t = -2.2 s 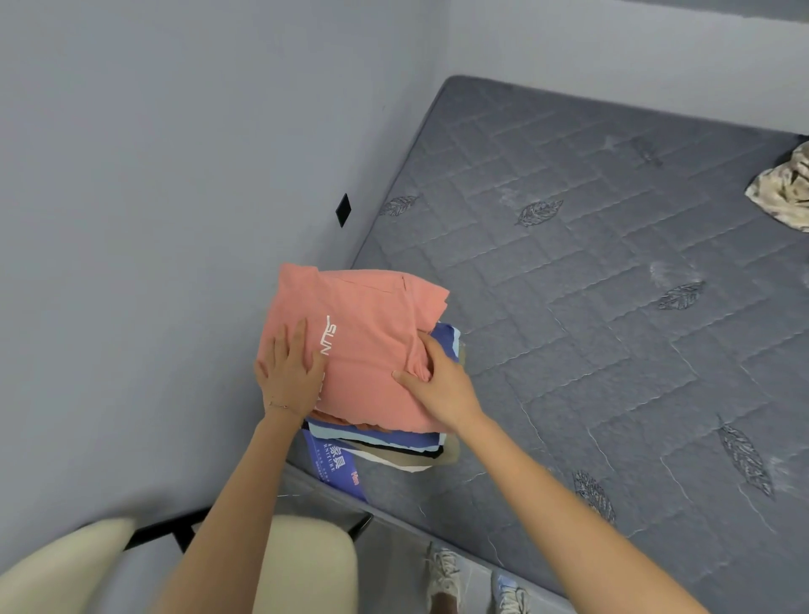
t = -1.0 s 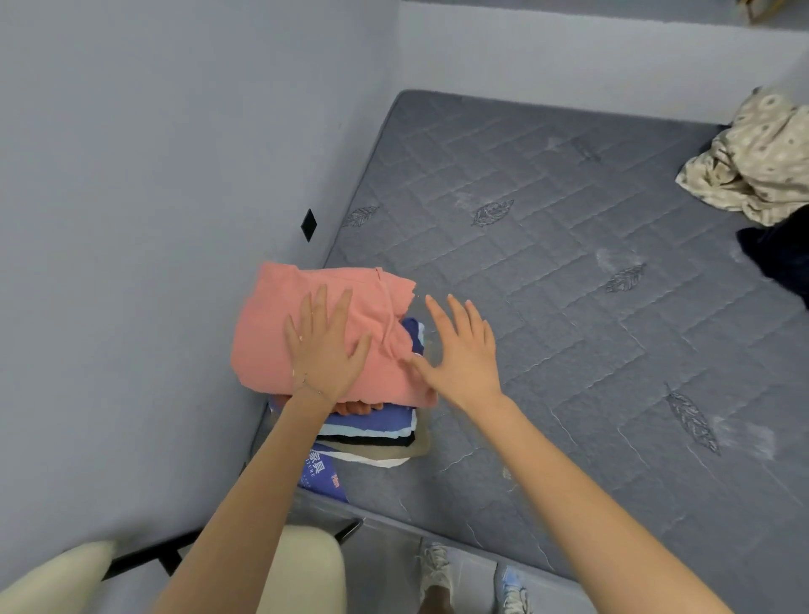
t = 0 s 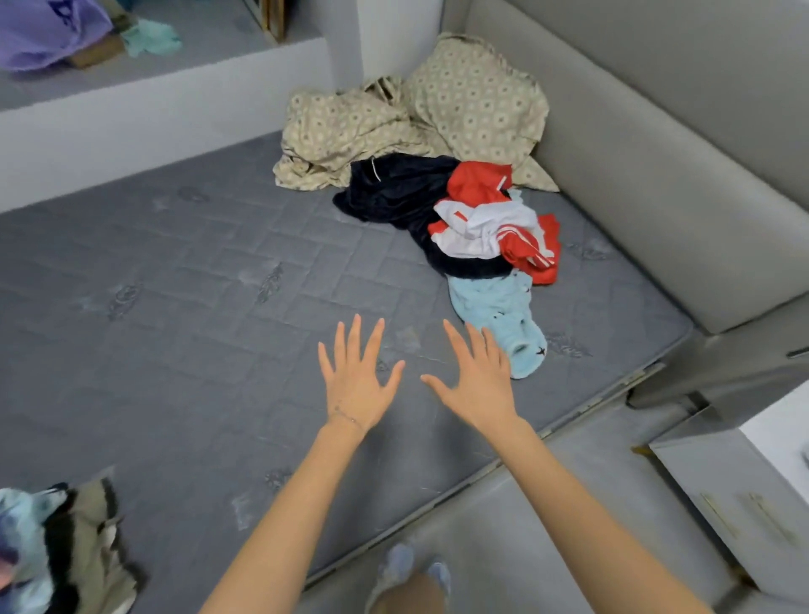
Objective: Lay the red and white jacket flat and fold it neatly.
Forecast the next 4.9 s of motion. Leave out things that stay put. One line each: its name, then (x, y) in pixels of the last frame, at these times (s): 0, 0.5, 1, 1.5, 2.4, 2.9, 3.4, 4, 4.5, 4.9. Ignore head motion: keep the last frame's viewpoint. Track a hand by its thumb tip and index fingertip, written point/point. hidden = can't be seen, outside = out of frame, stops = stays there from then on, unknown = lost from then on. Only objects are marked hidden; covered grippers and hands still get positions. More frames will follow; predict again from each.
red and white jacket: (496, 225) (496, 225) (496, 225) (496, 225) (471, 238) (340, 314) (271, 355) (224, 392) (197, 391) (148, 355)
left hand: (398, 361)/(378, 320) (474, 276)/(462, 242) (512, 247)/(500, 223) (512, 250)/(510, 238) (424, 232)/(428, 228) (338, 309)/(266, 248) (158, 286)/(144, 267) (145, 341)/(130, 283) (109, 317)/(92, 330) outside/(4, 251)
right hand: (422, 372)/(450, 317) (514, 290)/(545, 256) (542, 254)/(559, 227) (535, 267)/(546, 238) (472, 231)/(476, 237) (313, 246)/(330, 256) (251, 307)/(243, 289) (136, 327)/(129, 300) (165, 290)/(145, 304) (192, 253)/(161, 266)

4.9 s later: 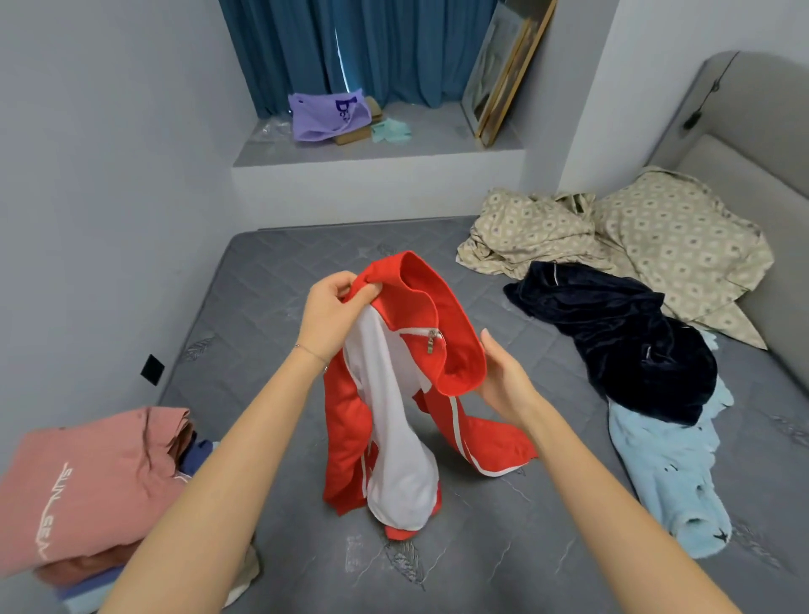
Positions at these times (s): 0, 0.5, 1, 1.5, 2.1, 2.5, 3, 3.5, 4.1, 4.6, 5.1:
red and white jacket: (398, 399) (368, 358) (362, 389) (408, 422) (443, 416) (420, 447) (413, 430) (427, 450) (427, 450) (434, 440) (453, 427)
left hand: (377, 286)/(370, 303) (332, 255)/(332, 267) (291, 278)/(283, 302) (295, 306)/(285, 338) (361, 281)/(348, 312) (364, 377)/(344, 389) (369, 366)/(362, 359) (417, 427)/(409, 405) (491, 429)/(490, 412) (506, 431)/(509, 429) (517, 406)/(519, 405)
right hand: (469, 334)/(440, 336) (384, 398)/(390, 356) (419, 302)/(433, 338) (448, 301)/(509, 338) (493, 270)/(536, 298) (449, 376)/(457, 392) (440, 366)/(451, 354) (465, 432)/(480, 413) (514, 459)/(526, 438) (513, 449)/(523, 430) (535, 432)/(539, 442)

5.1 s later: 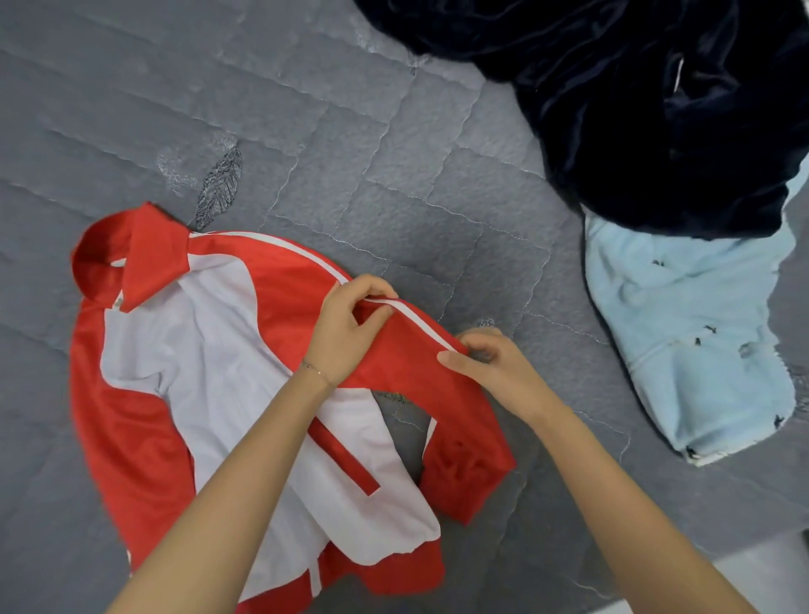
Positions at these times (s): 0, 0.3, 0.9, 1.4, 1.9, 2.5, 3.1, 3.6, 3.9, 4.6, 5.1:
red and white jacket: (247, 405) (259, 390) (288, 343) (272, 353) (238, 393) (231, 398) (229, 416) (222, 415) (200, 437) (165, 466) (185, 449)
left hand: (391, 306)/(395, 301) (413, 254)/(421, 240) (405, 190)/(410, 178) (579, 291)/(559, 264) (342, 305)/(335, 292) (107, 348)/(91, 347) (155, 439)/(113, 408) (118, 525)/(112, 504) (102, 549)/(96, 574) (41, 611)/outside outside
right hand: (436, 354)/(448, 371) (511, 307)/(511, 325) (590, 291)/(611, 295) (571, 229)/(561, 253) (406, 286)/(416, 252) (251, 345)/(250, 290) (238, 395)/(246, 340) (178, 508)/(173, 442) (209, 520)/(204, 459) (57, 573)/(134, 493) (70, 574)/(131, 512)

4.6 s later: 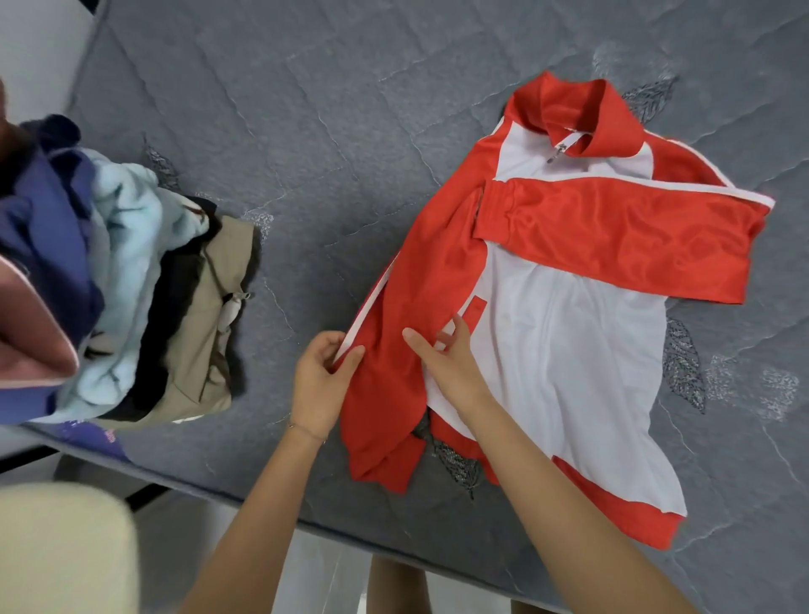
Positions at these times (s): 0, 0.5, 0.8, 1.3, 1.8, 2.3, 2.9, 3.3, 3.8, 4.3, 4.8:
red and white jacket: (550, 310) (545, 306) (544, 306) (540, 308) (536, 298) (556, 290) (560, 299) (555, 298) (552, 289) (542, 294) (547, 289)
left hand: (362, 346)/(357, 342) (336, 423)/(332, 412) (323, 428)/(328, 426) (303, 429)/(299, 416) (325, 311)/(342, 302) (391, 266)/(378, 222) (428, 223)/(434, 223) (434, 232)/(425, 218) (457, 115)/(426, 119) (471, 132)/(449, 111) (554, 200)/(550, 153)
right hand: (404, 329)/(445, 307) (381, 334)/(416, 319) (345, 373)/(331, 319) (355, 311)/(349, 306) (342, 330)/(348, 305) (462, 257)/(455, 266) (711, 222)/(713, 212) (761, 234)/(767, 229) (730, 224)/(739, 226) (733, 225)/(737, 231) (669, 236)/(716, 210)

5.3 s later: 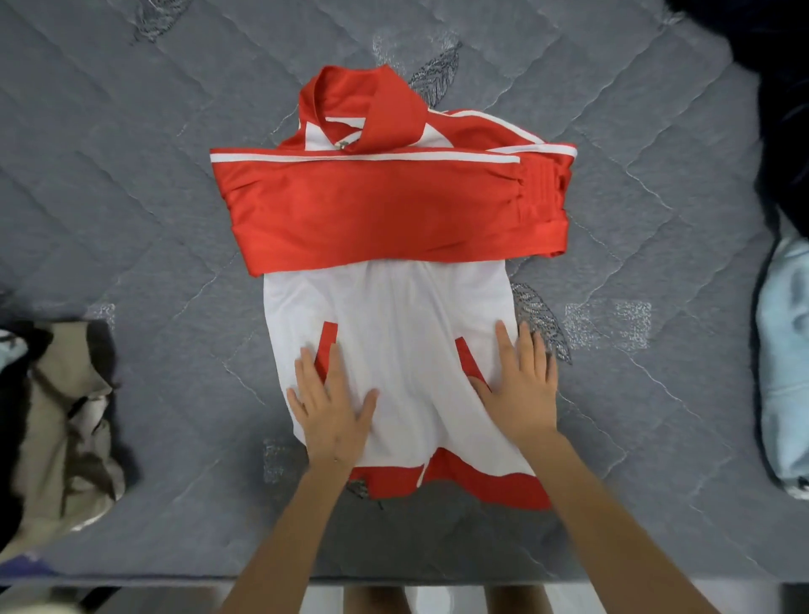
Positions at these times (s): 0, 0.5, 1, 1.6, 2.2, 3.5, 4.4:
red and white jacket: (398, 291) (396, 295) (401, 304) (401, 378) (392, 341) (395, 234) (391, 231)
left hand: (375, 386)/(330, 345) (329, 430)/(338, 431) (343, 496)/(338, 483) (298, 590)/(291, 580) (307, 431)/(297, 429) (405, 235)/(394, 183) (520, 311)/(523, 288)
right hand: (470, 370)/(505, 321) (498, 439)/(502, 430) (532, 464)/(530, 468) (547, 563)/(545, 574) (506, 442)/(511, 442) (460, 221)/(494, 182) (518, 218)/(519, 204)

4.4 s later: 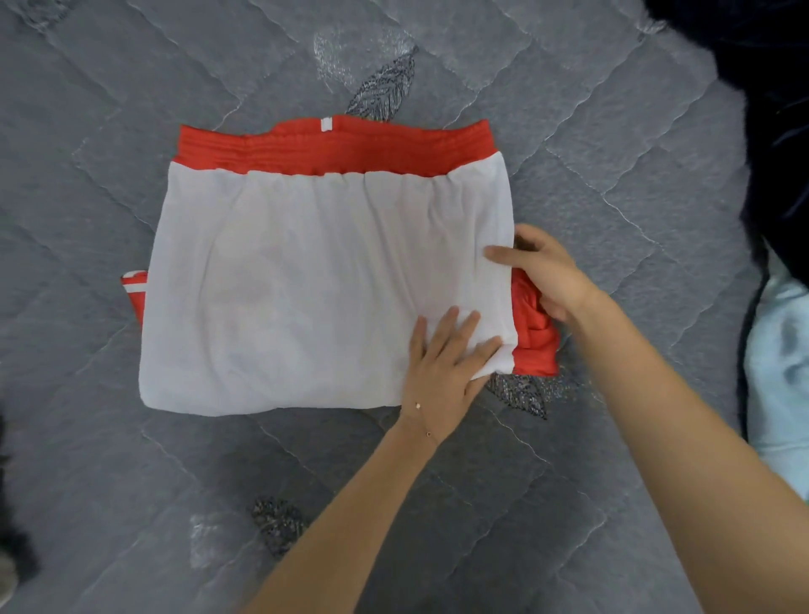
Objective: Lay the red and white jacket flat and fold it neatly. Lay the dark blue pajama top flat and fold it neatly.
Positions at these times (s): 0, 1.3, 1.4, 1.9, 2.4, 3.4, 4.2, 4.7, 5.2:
red and white jacket: (335, 272) (225, 277) (230, 277) (234, 274) (256, 331) (146, 494) (142, 535) stops
left hand: (487, 364)/(490, 337) (153, 324)/(109, 281) (212, 342)/(177, 289) (177, 372)/(154, 334) (207, 428)/(206, 425) (11, 542)/(7, 541) (133, 516)/(118, 464) (114, 546)/(105, 480) outside/(440, 517)
right hand: (482, 257)/(484, 239) (227, 288)/(235, 226) (234, 290)/(242, 233) (239, 216)/(309, 156) (315, 295)/(359, 272) (240, 530)/(262, 466) (182, 566)/(197, 494) (184, 579)/(200, 503) outside/(599, 526)

